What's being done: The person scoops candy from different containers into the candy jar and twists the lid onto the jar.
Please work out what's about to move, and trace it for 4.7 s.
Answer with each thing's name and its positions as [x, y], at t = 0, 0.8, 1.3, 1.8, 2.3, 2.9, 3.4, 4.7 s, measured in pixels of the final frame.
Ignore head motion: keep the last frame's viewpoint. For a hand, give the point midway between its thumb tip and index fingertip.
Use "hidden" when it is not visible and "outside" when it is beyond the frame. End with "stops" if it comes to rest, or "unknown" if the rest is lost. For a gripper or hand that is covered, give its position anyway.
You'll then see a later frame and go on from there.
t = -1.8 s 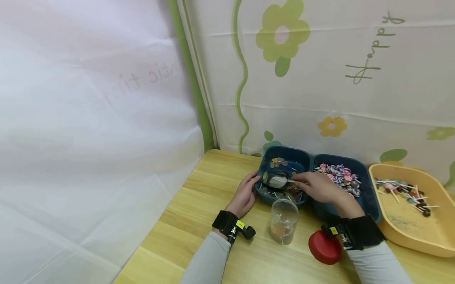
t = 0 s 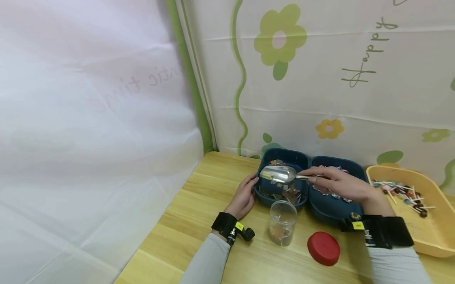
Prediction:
metal scoop: [282, 174] [320, 168] [320, 199] [316, 186] [277, 186] [277, 188] [279, 186] [301, 165]
pale yellow lollipop: [267, 175] [321, 173] [306, 202] hidden hidden hidden hidden hidden
right hand: [308, 179] [361, 175] [355, 193] [346, 184] [292, 189] [290, 191] [291, 189] [327, 174]

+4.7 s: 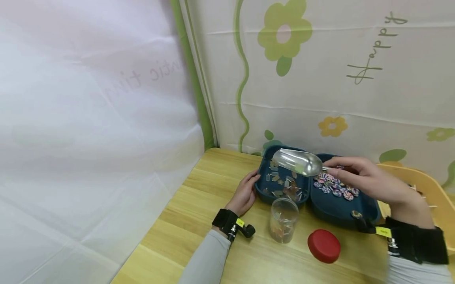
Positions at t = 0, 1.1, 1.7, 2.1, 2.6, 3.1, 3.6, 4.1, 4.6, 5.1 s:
metal scoop: [304, 163] [326, 205] [308, 190] [279, 188] [278, 188] [281, 186] [278, 185] [278, 185] [280, 177] [293, 163]
round yellow lollipop: hidden hidden hidden hidden hidden hidden [263, 186] [261, 185] [267, 177] [284, 165]
right hand: [331, 172] [352, 202] [321, 191] [292, 191] [292, 190] [296, 188] [291, 187] [295, 188] [299, 180] [316, 169]

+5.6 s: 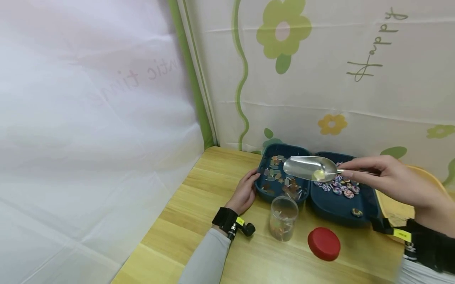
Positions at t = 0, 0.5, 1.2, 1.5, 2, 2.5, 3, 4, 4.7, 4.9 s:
metal scoop: [317, 169] [326, 204] [317, 183] [298, 186] [278, 183] [279, 175] [282, 169] [322, 172] [329, 198] [329, 199]
round yellow lollipop: [319, 175] [297, 208] hidden hidden hidden hidden hidden hidden hidden hidden
orange lollipop: hidden hidden hidden hidden [262, 183] [263, 175] [271, 170] [326, 180] [316, 204] hidden
right hand: [347, 174] [353, 200] [337, 185] [313, 186] [293, 184] [297, 178] [302, 173] [351, 176] [355, 197] [356, 197]

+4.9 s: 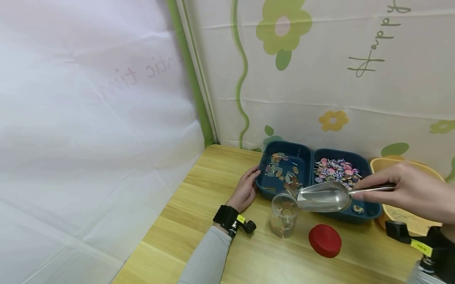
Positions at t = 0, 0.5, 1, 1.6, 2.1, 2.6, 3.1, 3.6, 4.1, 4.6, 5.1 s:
metal scoop: [330, 196] [324, 182] [299, 187] [284, 186] [280, 185] [279, 185] [279, 176] [281, 173] [281, 169] [289, 154] [311, 165]
pink lollipop: hidden hidden hidden hidden hidden hidden [262, 176] [264, 176] [268, 171] [282, 158] [314, 172]
right hand: [357, 195] [347, 184] [310, 188] [292, 188] [290, 187] [290, 187] [295, 182] [296, 179] [299, 174] [311, 163] [339, 170]

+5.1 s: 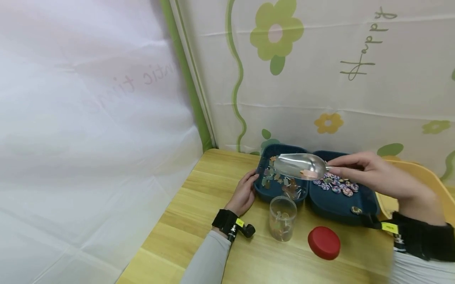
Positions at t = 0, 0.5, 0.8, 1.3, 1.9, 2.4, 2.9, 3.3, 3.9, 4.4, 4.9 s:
metal scoop: [306, 166] [326, 200] [327, 200] [312, 179] [281, 184] [277, 183] [277, 182] [275, 184] [278, 177] [292, 161] [312, 170]
pink lollipop: [309, 174] [320, 206] hidden hidden hidden hidden hidden hidden hidden hidden hidden
pale green lollipop: hidden hidden hidden hidden hidden hidden hidden [258, 185] [264, 178] [287, 166] [314, 177]
right hand: [334, 172] [352, 196] [352, 197] [332, 181] [294, 185] [291, 187] [291, 184] [292, 185] [296, 179] [314, 167] [342, 172]

